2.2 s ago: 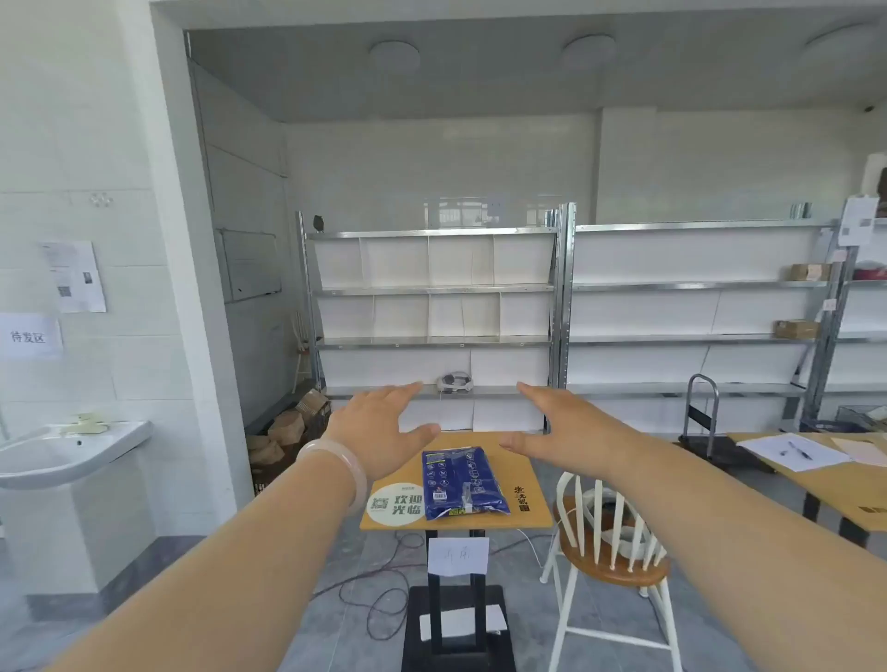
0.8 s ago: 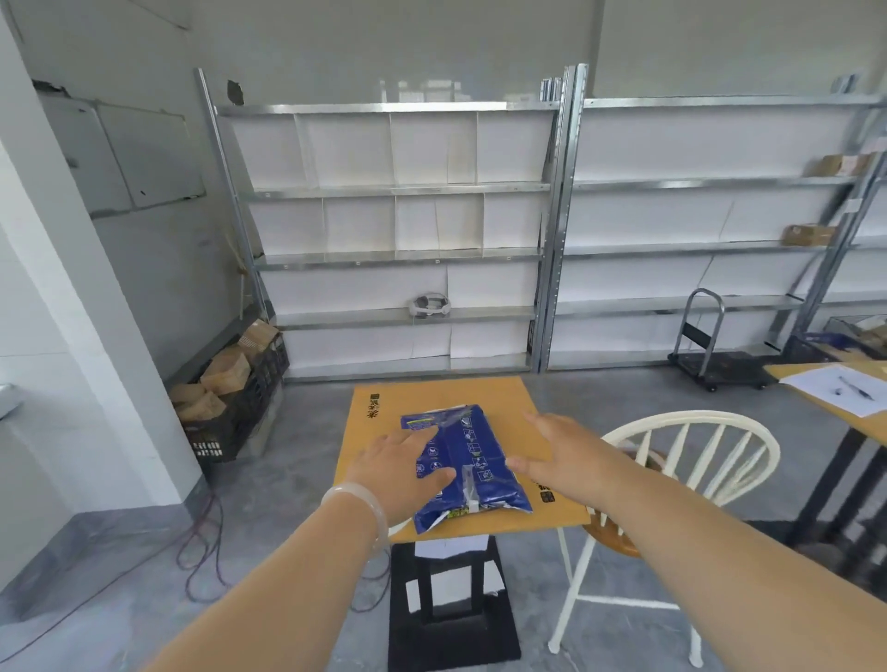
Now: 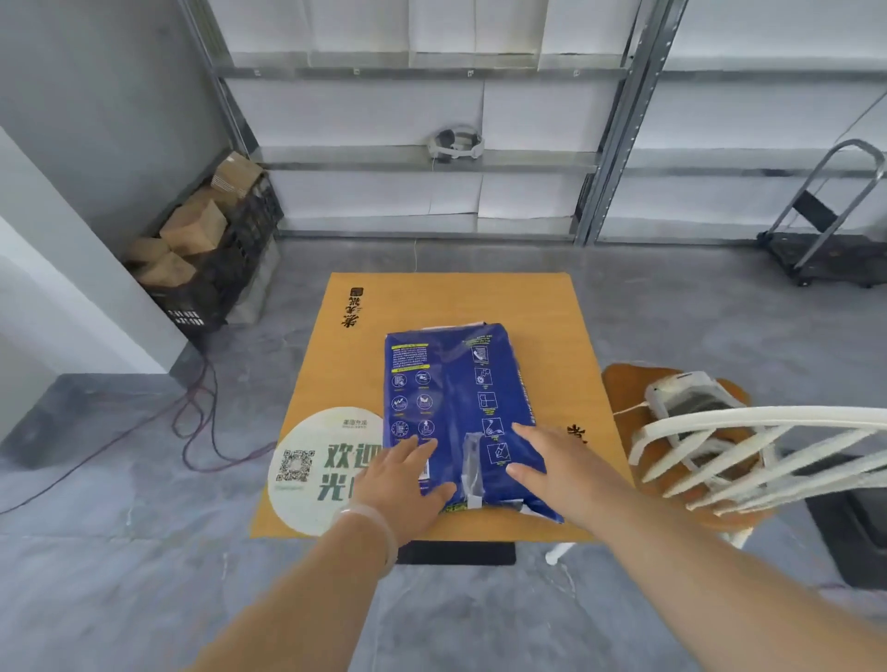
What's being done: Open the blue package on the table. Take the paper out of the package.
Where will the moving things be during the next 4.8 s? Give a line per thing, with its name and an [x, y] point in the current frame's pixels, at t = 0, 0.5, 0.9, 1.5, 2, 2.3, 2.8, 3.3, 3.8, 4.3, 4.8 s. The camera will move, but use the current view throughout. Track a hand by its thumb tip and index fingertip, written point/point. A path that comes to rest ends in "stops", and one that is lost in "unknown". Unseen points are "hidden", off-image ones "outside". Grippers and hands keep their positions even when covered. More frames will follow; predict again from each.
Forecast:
left hand: [453, 477]/[433, 431] [446, 467]/[430, 430] [446, 472]/[431, 442] [446, 468]/[431, 430] [443, 473]/[432, 436] [456, 493]/[451, 449] [443, 478]/[456, 446] [420, 434]/[422, 438] [386, 470]/[405, 425] [422, 484]/[431, 452] [423, 461]/[417, 430]
right hand: [503, 460]/[511, 416] [484, 440]/[485, 412] [475, 432]/[477, 427] [475, 513]/[477, 519] [476, 554]/[450, 524] [469, 498]/[461, 450] [481, 479]/[462, 444] [532, 437]/[526, 417] [544, 447]/[531, 413] [538, 439]/[503, 400] [514, 454]/[522, 411]

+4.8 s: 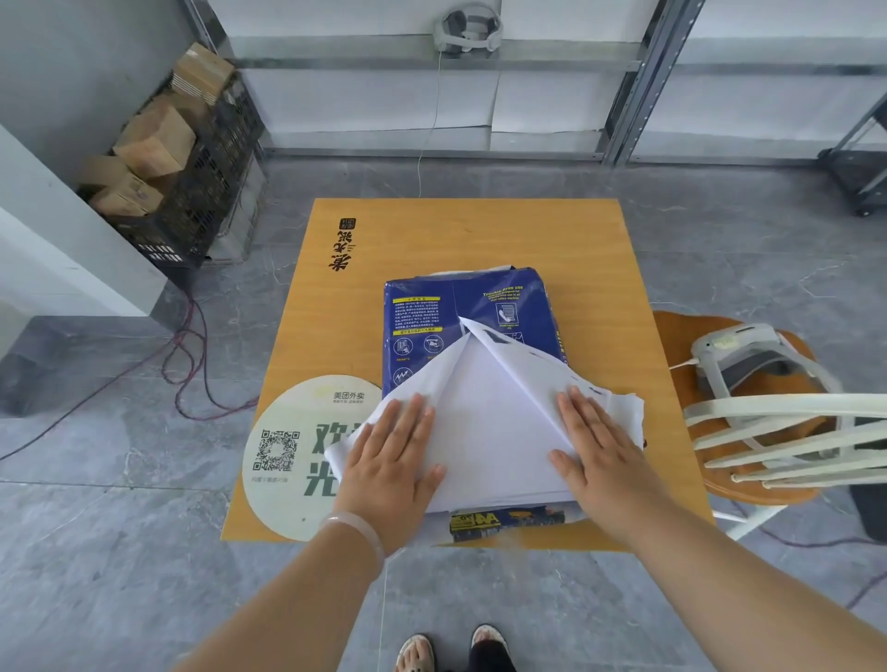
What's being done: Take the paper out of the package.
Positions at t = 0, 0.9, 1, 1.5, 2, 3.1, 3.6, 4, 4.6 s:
stack of white paper: [485, 436] [485, 435] [483, 433] [486, 437] [486, 442] [490, 452] [492, 459] [496, 473] [515, 644]
left hand: [438, 457]/[428, 410] [410, 476]/[396, 518] [419, 473]/[395, 503] [420, 492]/[388, 507] [407, 509]/[393, 520] [421, 499]/[411, 512] [431, 497]/[426, 503] [431, 531]/[425, 523] outside
right hand: [555, 444]/[565, 387] [566, 461]/[586, 501] [563, 456]/[588, 499] [562, 486]/[581, 504] [563, 502]/[580, 506] [566, 489]/[565, 496] [570, 483]/[568, 494] [587, 515]/[582, 510] outside

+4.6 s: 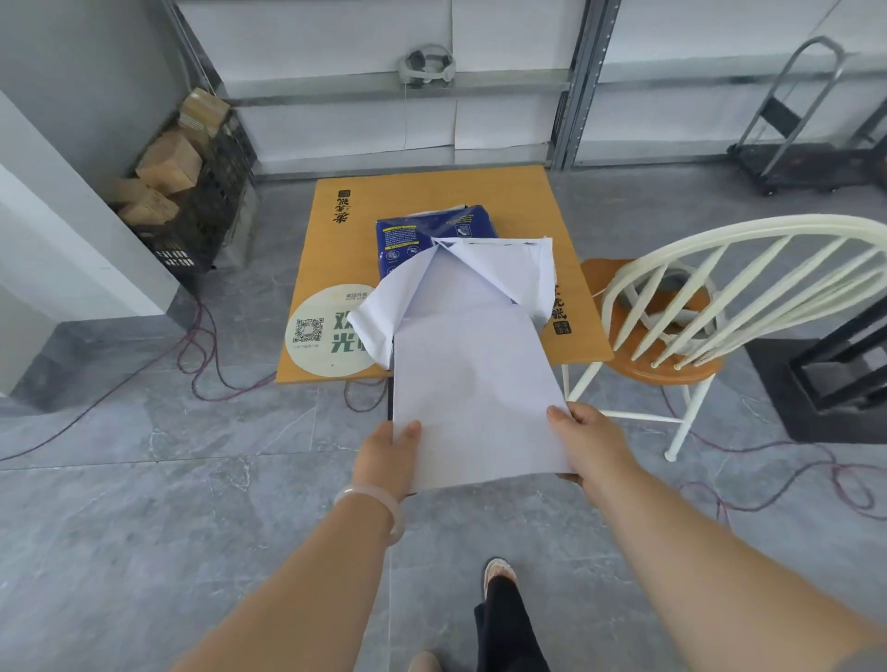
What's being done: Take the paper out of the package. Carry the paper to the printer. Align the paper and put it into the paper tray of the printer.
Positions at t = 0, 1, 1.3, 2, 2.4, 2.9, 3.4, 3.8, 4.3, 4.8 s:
right hand: [552, 406]/[546, 406] outside unknown

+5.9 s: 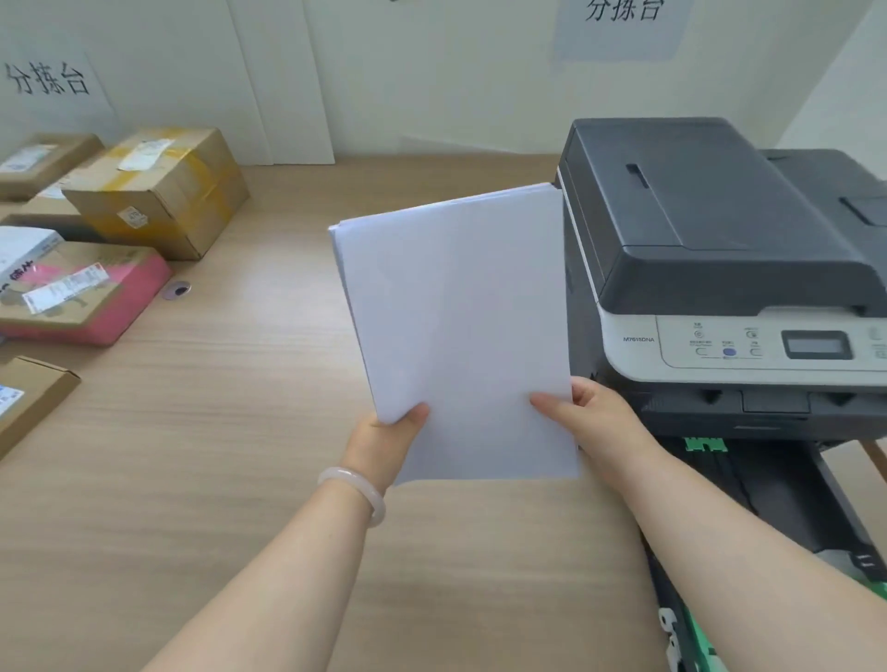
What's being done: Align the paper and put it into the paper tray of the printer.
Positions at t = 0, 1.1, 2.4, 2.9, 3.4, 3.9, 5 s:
stack of white paper: [464, 337] [476, 433] [410, 381] [441, 397] [482, 432] [499, 383] [513, 295]
left hand: [426, 400]/[425, 402] [385, 435]/[391, 435] [356, 436]/[355, 431] [425, 458]/[436, 459] [418, 454]/[404, 423] [453, 414]/[454, 415] [438, 295]/[443, 303]
right hand: [533, 396]/[527, 391] [566, 447]/[553, 432] [546, 384]/[532, 389] [475, 425]/[471, 408] [536, 458]/[524, 442] [541, 427]/[531, 411] [613, 285]/[594, 291]

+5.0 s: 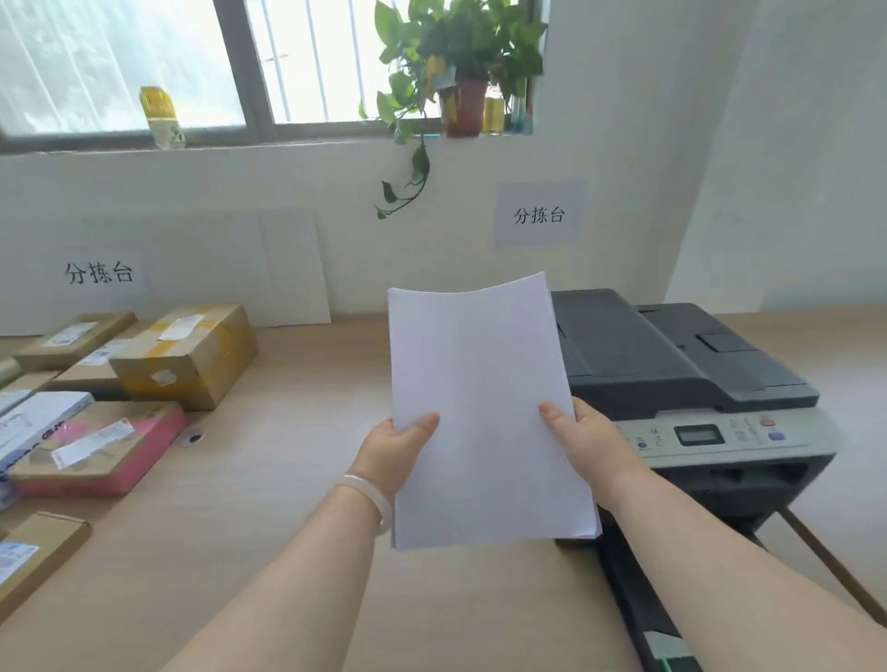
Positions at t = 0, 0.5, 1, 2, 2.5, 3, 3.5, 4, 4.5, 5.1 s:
stack of white paper: [485, 413] [594, 424] [814, 565] [783, 669] [746, 632] stops
left hand: [437, 417]/[440, 422] [536, 414]/[532, 418] [748, 540]/[716, 537] [707, 647]/[697, 642] [677, 614]/[655, 609] [661, 622]/[674, 634] outside/[670, 637] outside/[666, 636] [726, 655]/[681, 635] [730, 669]/[686, 639]
right hand: [543, 402]/[535, 407] [665, 410]/[651, 415] outside/[866, 539] [847, 637]/[836, 638] [801, 600]/[786, 595] [840, 621]/[813, 606] [866, 662]/[834, 632] [857, 665]/[828, 634] [855, 663]/[830, 632] [840, 667]/[830, 635]

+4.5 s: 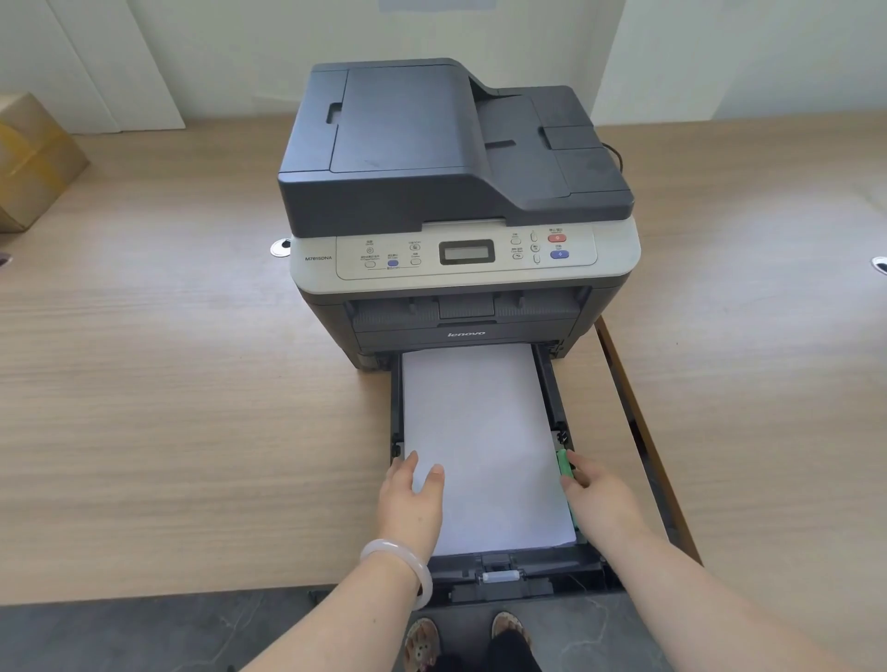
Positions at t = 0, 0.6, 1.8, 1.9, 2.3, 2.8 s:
black printer paper tray: [485, 471] [485, 471] [476, 406] [475, 402] [472, 388] [472, 377]
left hand: [436, 465]/[417, 448] [434, 476]/[419, 451] [426, 440]/[348, 361] [424, 427]/[340, 353] [411, 395]/[321, 327] [406, 369]/[323, 322]
right hand: [567, 470]/[569, 445] [548, 473]/[567, 447] [531, 438]/[578, 354] [533, 431]/[586, 348] [533, 396]/[599, 316] [532, 364]/[589, 308]

